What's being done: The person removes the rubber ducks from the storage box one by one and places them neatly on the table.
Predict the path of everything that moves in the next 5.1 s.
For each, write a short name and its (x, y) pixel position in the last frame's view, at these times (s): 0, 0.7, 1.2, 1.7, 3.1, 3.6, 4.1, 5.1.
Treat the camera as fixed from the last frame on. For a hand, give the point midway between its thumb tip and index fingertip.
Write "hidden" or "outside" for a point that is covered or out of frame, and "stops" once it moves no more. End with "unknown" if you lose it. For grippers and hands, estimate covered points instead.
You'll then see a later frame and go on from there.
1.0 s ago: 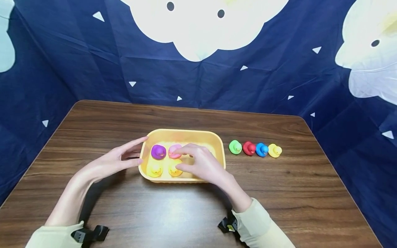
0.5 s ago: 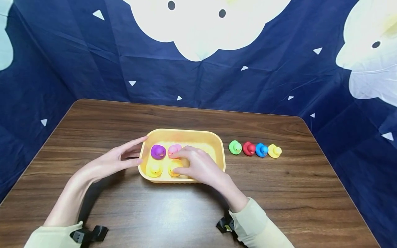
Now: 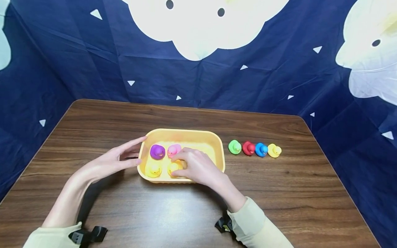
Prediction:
yellow rubber duck: (174, 169) (174, 168) (176, 167) (181, 162) (207, 150) (221, 148) (228, 149) (237, 156)
right hand: (165, 169) (166, 169) (169, 167) (175, 163) (202, 151) (217, 150) (223, 150) (234, 157)

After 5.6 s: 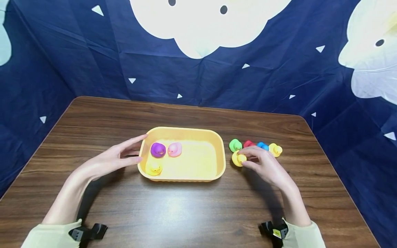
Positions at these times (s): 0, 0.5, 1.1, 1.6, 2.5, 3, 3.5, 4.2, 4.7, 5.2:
right hand: (234, 159) (234, 162) (233, 163) (233, 163) (234, 162) (241, 154) (240, 148) (226, 139) (215, 137) (209, 137)

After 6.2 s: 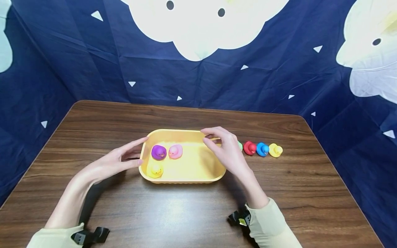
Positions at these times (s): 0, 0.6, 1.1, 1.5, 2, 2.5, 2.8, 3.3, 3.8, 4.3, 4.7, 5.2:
right hand: (197, 136) (189, 137) (181, 137) (175, 137) (167, 141) (165, 145) (165, 149) (164, 154) (165, 157) (167, 155) (168, 155) (170, 154)

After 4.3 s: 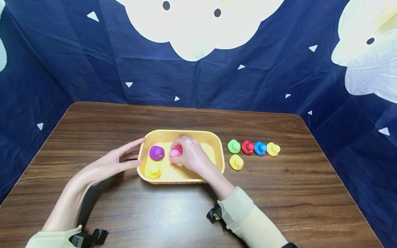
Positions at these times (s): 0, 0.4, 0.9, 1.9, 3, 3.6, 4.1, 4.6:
pink rubber duck: (176, 152) (176, 152) (179, 153) (188, 152) (212, 151) (224, 150) (234, 150) (242, 151)
right hand: (165, 156) (166, 155) (168, 154) (180, 153) (204, 152) (217, 150) (228, 149) (236, 151)

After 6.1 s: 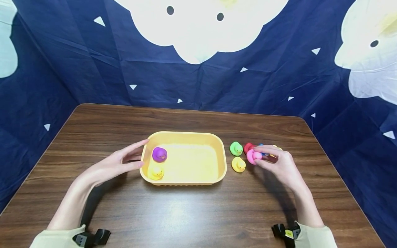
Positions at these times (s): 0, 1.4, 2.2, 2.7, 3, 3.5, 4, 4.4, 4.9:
pink rubber duck: (254, 156) (253, 164) stops
right hand: (250, 156) (248, 164) (247, 164) (247, 164) (248, 164) (254, 158) (255, 155) (248, 150) (238, 147)

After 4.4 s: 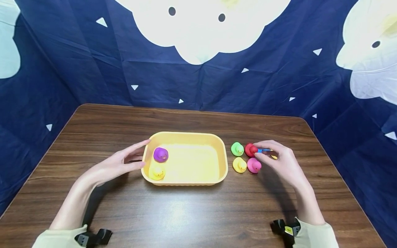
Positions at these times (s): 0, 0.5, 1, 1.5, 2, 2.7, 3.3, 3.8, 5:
right hand: (250, 151) (239, 147) (227, 145) (215, 145) (206, 145) (194, 145) (177, 152) (168, 156) (147, 167)

